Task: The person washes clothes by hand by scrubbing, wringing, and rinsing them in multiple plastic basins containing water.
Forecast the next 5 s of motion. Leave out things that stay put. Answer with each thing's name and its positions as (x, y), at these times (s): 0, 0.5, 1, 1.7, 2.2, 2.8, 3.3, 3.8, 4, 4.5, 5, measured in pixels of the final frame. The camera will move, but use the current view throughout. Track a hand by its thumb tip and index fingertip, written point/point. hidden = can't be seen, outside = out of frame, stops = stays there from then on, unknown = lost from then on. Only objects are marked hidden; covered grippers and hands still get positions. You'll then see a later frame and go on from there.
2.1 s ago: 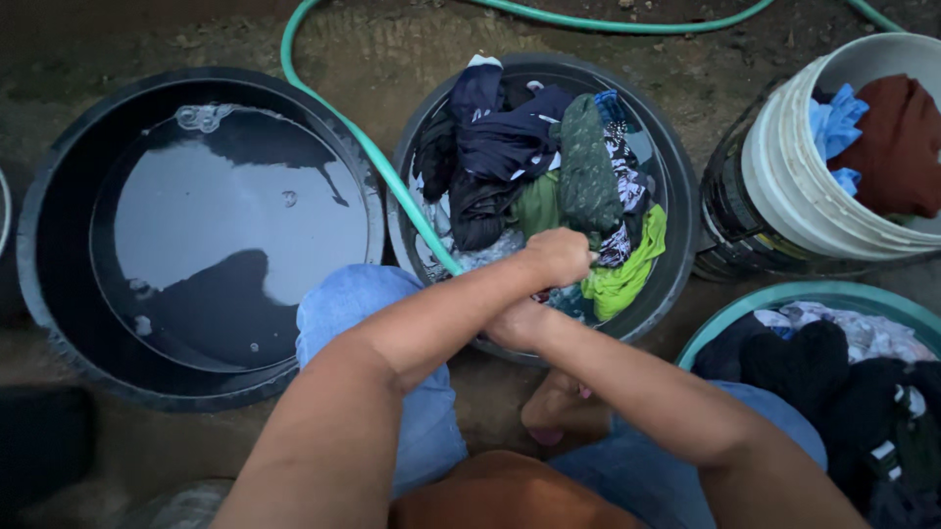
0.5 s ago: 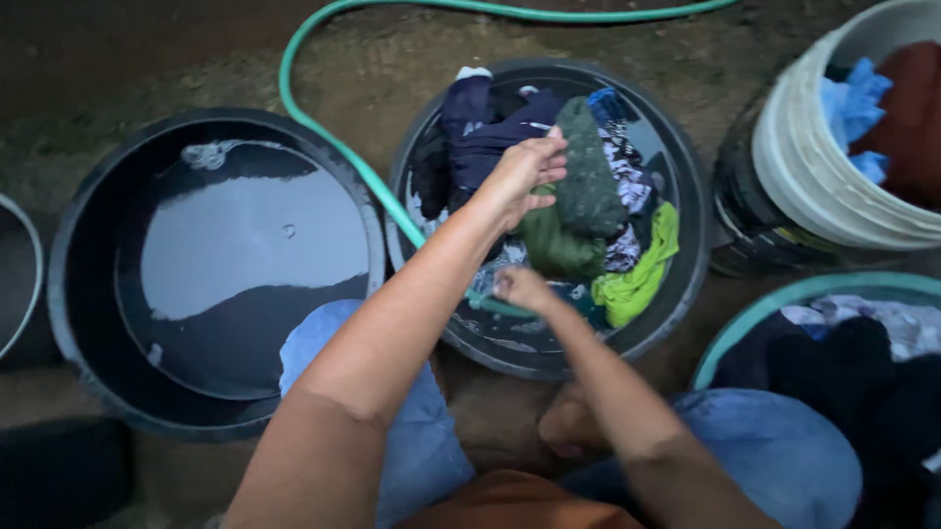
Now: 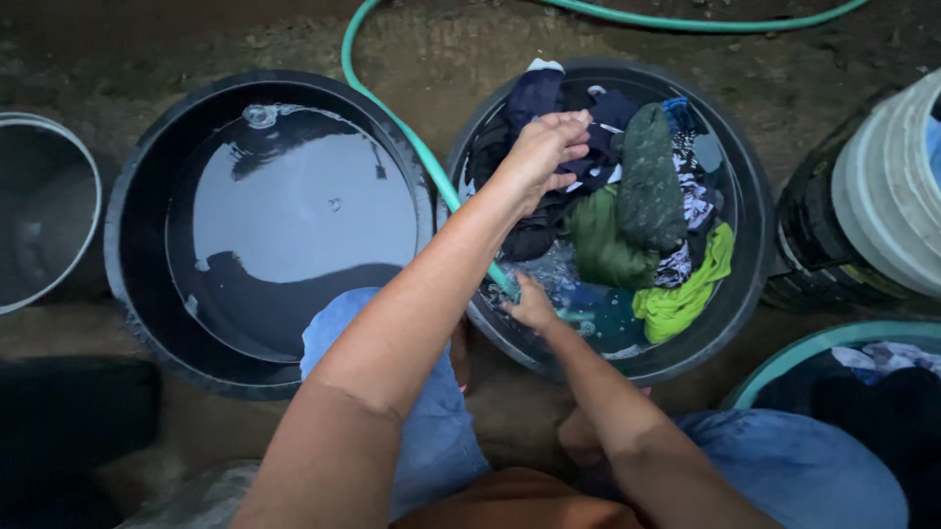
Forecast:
green garden hose: (404, 129) (418, 147) (419, 142) (492, 105) (470, 70) (381, 128) (264, 101) (184, 89) (141, 123) (81, 209) (77, 266)
left hand: (584, 116)/(586, 118) (546, 104)/(548, 104) (568, 135)/(570, 139) (551, 145)/(533, 161) (521, 62)/(530, 86) (330, 30)/(344, 47) (171, 11)/(197, 27) (95, 5)/(113, 25) (53, 39)/(89, 54) outside/(5, 110) (27, 145)/(14, 147)
right hand: (506, 301)/(518, 267) (526, 281)/(522, 262) (516, 309)/(519, 280) (585, 205)/(582, 220) (524, 99)/(515, 114) (593, 186)/(592, 166) (634, 252)/(627, 245) (627, 261)/(619, 253) (630, 266)/(622, 258) (632, 271)/(623, 264) (623, 272)/(614, 266)

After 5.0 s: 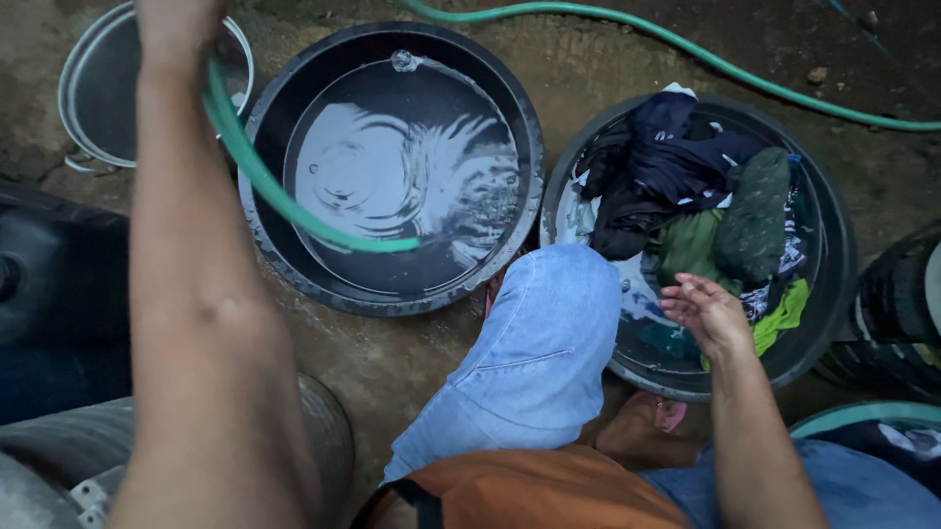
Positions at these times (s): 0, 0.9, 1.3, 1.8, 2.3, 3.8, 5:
green garden hose: (223, 115) (262, 101) (269, 17) stops
lime green garment: (779, 316) (779, 316) (779, 316) (779, 316) (756, 299) (629, 272) (800, 271)
left hand: outside (350, 231)/(337, 208) (429, 173)/(414, 147) (761, 247)/(769, 214) (661, 273)/(658, 245) (594, 273)/(602, 250) (784, 235)/(816, 213)
right hand: (687, 284)/(678, 277) (675, 292)/(667, 287) (667, 297)/(661, 294) (677, 313)/(694, 312) (715, 308)/(729, 310) (624, 321)/(623, 298) (666, 287)/(685, 255)

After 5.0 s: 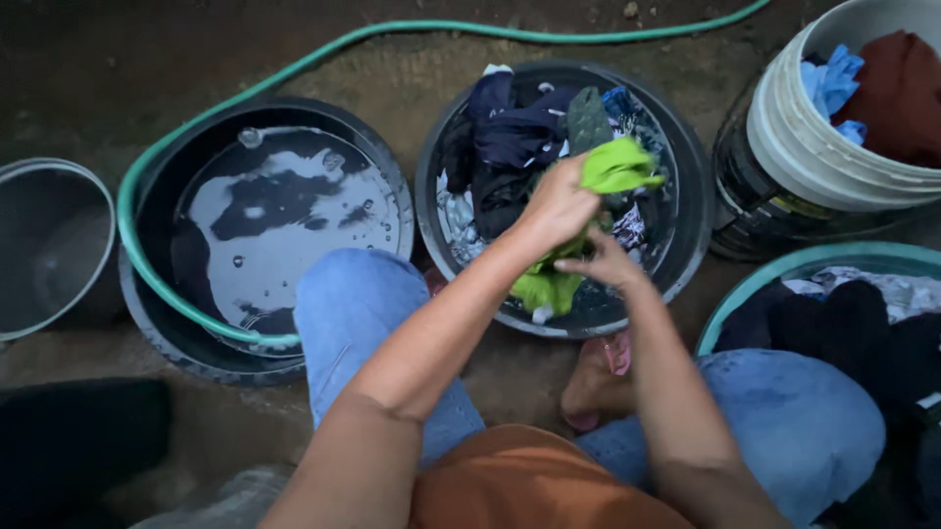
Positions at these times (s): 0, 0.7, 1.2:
lime green garment: (588, 213) (579, 222) (628, 167)
left hand: (594, 188)/(610, 160) (579, 124)/(594, 112) (639, 152)/(651, 134)
right hand: (561, 265)/(567, 232) (649, 196)/(644, 187) (533, 259)/(548, 227)

